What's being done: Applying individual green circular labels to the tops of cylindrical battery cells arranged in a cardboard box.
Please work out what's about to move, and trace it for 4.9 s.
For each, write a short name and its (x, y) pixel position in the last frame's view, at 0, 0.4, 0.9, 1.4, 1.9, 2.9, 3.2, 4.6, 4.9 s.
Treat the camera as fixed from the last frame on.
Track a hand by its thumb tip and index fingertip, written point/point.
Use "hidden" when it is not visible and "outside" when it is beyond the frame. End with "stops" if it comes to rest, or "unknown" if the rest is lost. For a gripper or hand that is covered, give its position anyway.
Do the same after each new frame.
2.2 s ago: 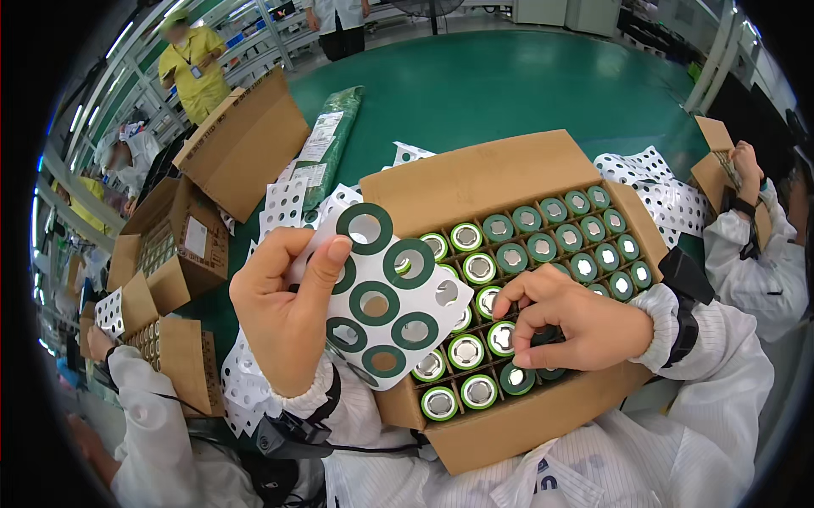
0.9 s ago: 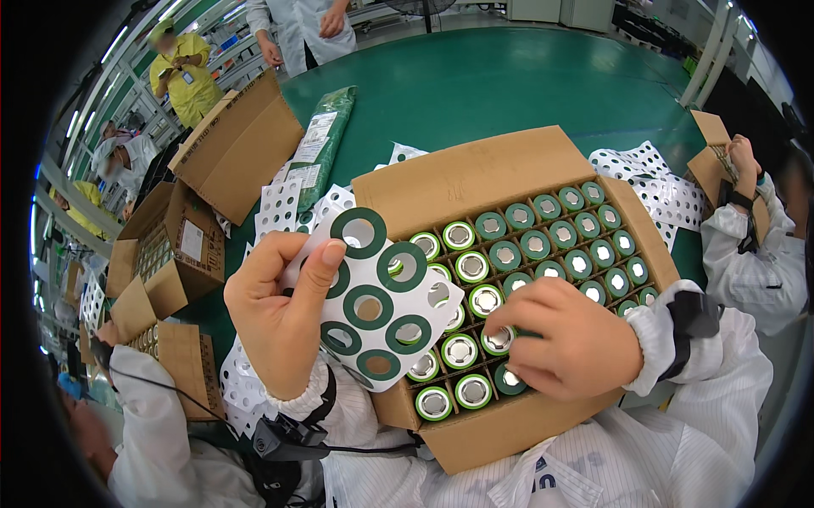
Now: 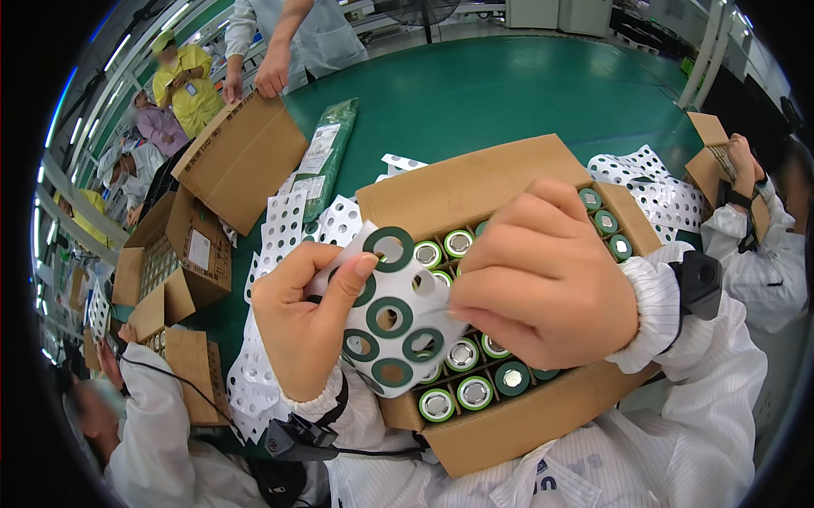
green ring label: (443, 298) (496, 336) stops
green ring label: (388, 249) (381, 247) (378, 249) (379, 249) (379, 250) (432, 288) (486, 302) stops
right hand: (472, 302)/(479, 295) (501, 325)/(509, 316) (506, 330)/(510, 323) (507, 330)/(513, 321) (512, 342)/(509, 335) (472, 281)/(482, 280) (488, 289)/(496, 281) (499, 299)/(498, 293) (507, 341)/(510, 324)

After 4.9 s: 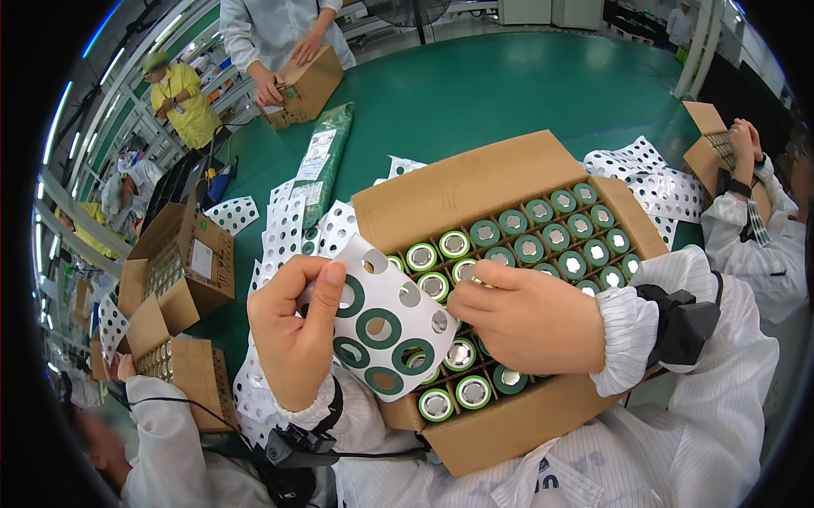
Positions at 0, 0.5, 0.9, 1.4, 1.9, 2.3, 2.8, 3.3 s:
white backing sheet of green ring labels: (384, 320) (359, 313) (402, 299) (397, 291) (374, 289) (370, 282) (373, 279) (339, 283)
green ring label: hidden hidden hidden hidden (440, 275) (433, 255) (436, 260) (452, 242)
green ring label: hidden hidden hidden hidden (397, 262) (392, 238) (399, 240) (356, 237)
green ring label: hidden hidden hidden hidden (349, 244) (346, 221) (360, 218) (311, 222)
green ring label: hidden hidden hidden hidden hidden (412, 296) (411, 296) (380, 293)
green ring label: hidden hidden hidden hidden hidden (371, 280) (373, 275) (338, 276)
left hand: (336, 265)/(334, 283) (309, 265)/(312, 276) (393, 245)/(385, 261) (395, 251)/(362, 252) (351, 264)/(323, 292) (324, 267)/(315, 262) (333, 258)/(325, 251) (290, 264)/(289, 263)
right hand: (505, 339)/(507, 323) (471, 304)/(483, 273) (427, 288)/(412, 237) (451, 273)/(436, 244) (430, 304)/(441, 286) (431, 275)/(440, 266) (454, 251)/(456, 240) (465, 227)/(472, 229)

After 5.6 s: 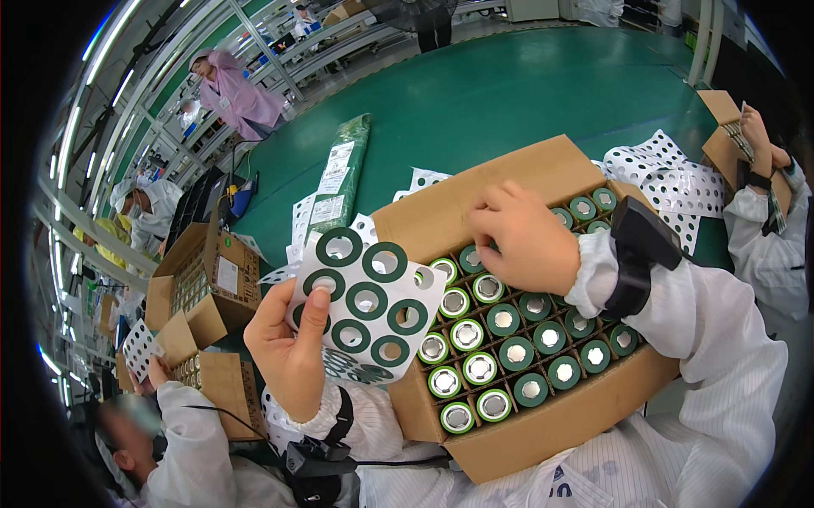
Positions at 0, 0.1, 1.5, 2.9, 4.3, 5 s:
white backing sheet of green ring labels: (366, 307) (369, 307) (373, 306) hidden (374, 308) (401, 309)
green ring label: (384, 262) (387, 261) (487, 286) stops
green ring label: (338, 248) (341, 247) (351, 246) hidden (356, 245) (395, 244)
green ring label: (407, 316) (409, 317) (413, 315) hidden (415, 318) (440, 318)
green ring label: (366, 301) (369, 301) (373, 299) hidden (378, 300) (406, 298)
right hand: (490, 245)/(486, 241) (486, 248)/(477, 242) (486, 274)/(499, 268) (490, 286)/(505, 282) (486, 290)/(480, 254) (417, 232)/(426, 229)

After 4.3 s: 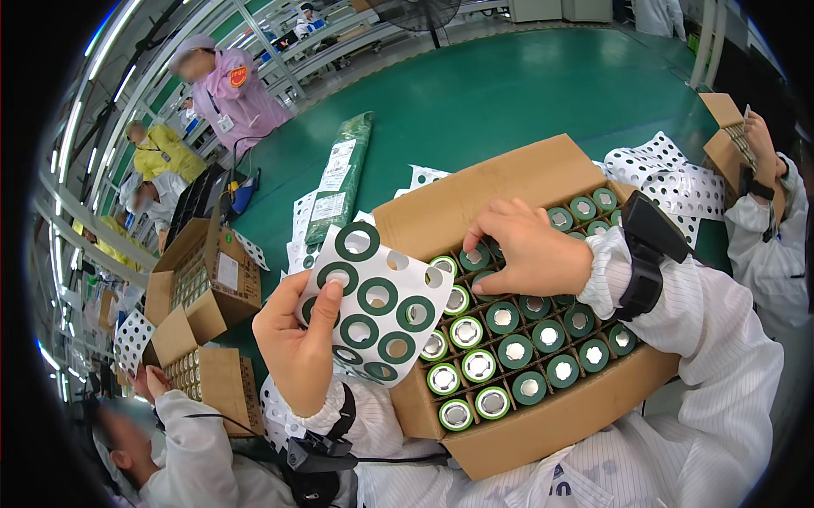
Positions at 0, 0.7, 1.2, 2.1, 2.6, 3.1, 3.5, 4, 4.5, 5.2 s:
white backing sheet of green ring labels: (374, 304) (401, 305) (356, 306) (350, 305) (352, 306) (354, 308) (356, 310) (395, 305) (401, 291) (367, 295)
green ring label: (357, 241) (395, 240) (410, 237) (443, 269) (444, 269) (442, 271) hidden hidden hidden hidden
green ring label: (415, 314) (439, 315) (397, 305) (390, 309) (390, 308) (394, 312) (397, 316) hidden hidden hidden
green ring label: (378, 296) (406, 294) (361, 290) (354, 293) (353, 294) (357, 296) (360, 299) (411, 290) (441, 242) (445, 201)
left hand: (337, 284)/(328, 278) (372, 279)/(363, 273) (325, 278)/(320, 277) (313, 283)/(308, 280) (315, 285)/(310, 282) unknown
right hand: (485, 288)/(480, 252) (417, 228)/(427, 225) (428, 238)/(438, 229) (446, 257)/(458, 255) (447, 256)/(462, 258) (449, 256)/(458, 256) (450, 299)/(456, 283) (420, 287)/(405, 242) (452, 243)/(425, 215) (445, 230)/(438, 214)

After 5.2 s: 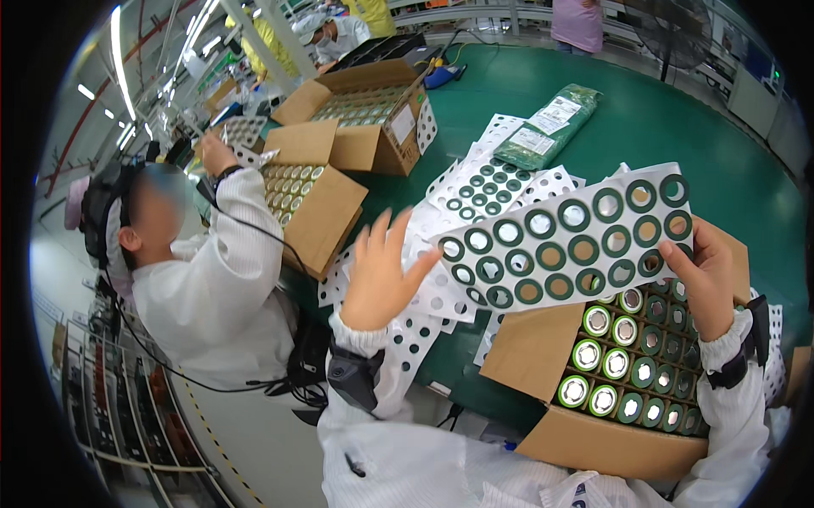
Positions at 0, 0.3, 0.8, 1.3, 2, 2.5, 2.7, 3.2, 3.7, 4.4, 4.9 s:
white backing sheet of green ring labels: (563, 241) (565, 236) (602, 206) (600, 194) (571, 292) (572, 278) (575, 281) (580, 279) (566, 269) (551, 268) (539, 263)
green ring label: hidden hidden hidden hidden hidden hidden (626, 277) (644, 284) (637, 276) (617, 272) (599, 270)
green ring label: (678, 225) (682, 222) (690, 214) (702, 223) (652, 249) (609, 269) (609, 260) (621, 261) (610, 245) (604, 242) (594, 241)
left hand: (438, 262)/(411, 221) (475, 327)/(449, 299) (526, 256)/(527, 246) (394, 154)/(398, 149) (552, 281)/(559, 234) (551, 260)/(529, 257) (542, 262)/(516, 265) (548, 259)/(515, 266) (534, 234)/(518, 236) (525, 229)/(510, 226) (520, 224)/(507, 221)
right hand: (665, 245)/(663, 228) (667, 242)/(666, 229) (677, 229)/(678, 224) (686, 236)/(686, 222) (611, 313)/(608, 293) (613, 302)/(610, 281) (611, 306)/(621, 262) (625, 293)/(617, 283) (656, 273)/(659, 268) (629, 269)/(639, 262) (614, 271)/(621, 263)

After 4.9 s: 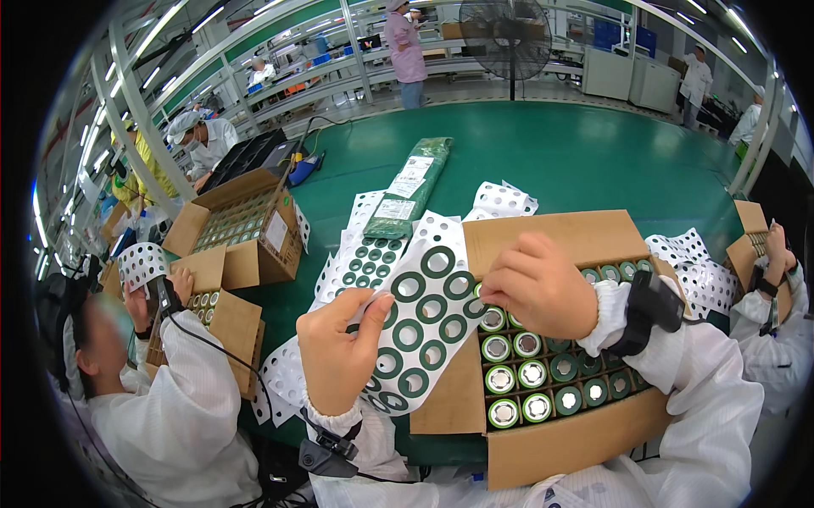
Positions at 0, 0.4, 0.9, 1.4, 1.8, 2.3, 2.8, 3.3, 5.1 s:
white backing sheet of green ring labels: (417, 324) (391, 314) (393, 312) (390, 313) (391, 312) (392, 312) (418, 326) (436, 330) (397, 320)
green ring label: (476, 306) (489, 278) (485, 292) stops
green ring label: (458, 286) (423, 271) (419, 272) (416, 271) (417, 271) (417, 271) (452, 286) (476, 292) (489, 321)
left hand: (387, 299)/(376, 300) (352, 293)/(341, 301) (348, 294)/(341, 302) (344, 293)/(338, 302) (344, 294)/(339, 302) (344, 293)/(338, 302) (374, 302)/(364, 308) (400, 307)/(390, 312) (354, 296)/(345, 307)
right hand: (492, 301)/(493, 292) (500, 271)/(505, 271) (495, 283)/(503, 285) (497, 282)/(504, 286) (497, 283)/(506, 282) (500, 284)/(507, 284) (495, 281)/(495, 273) (490, 286)/(498, 280) (497, 312)/(503, 310)

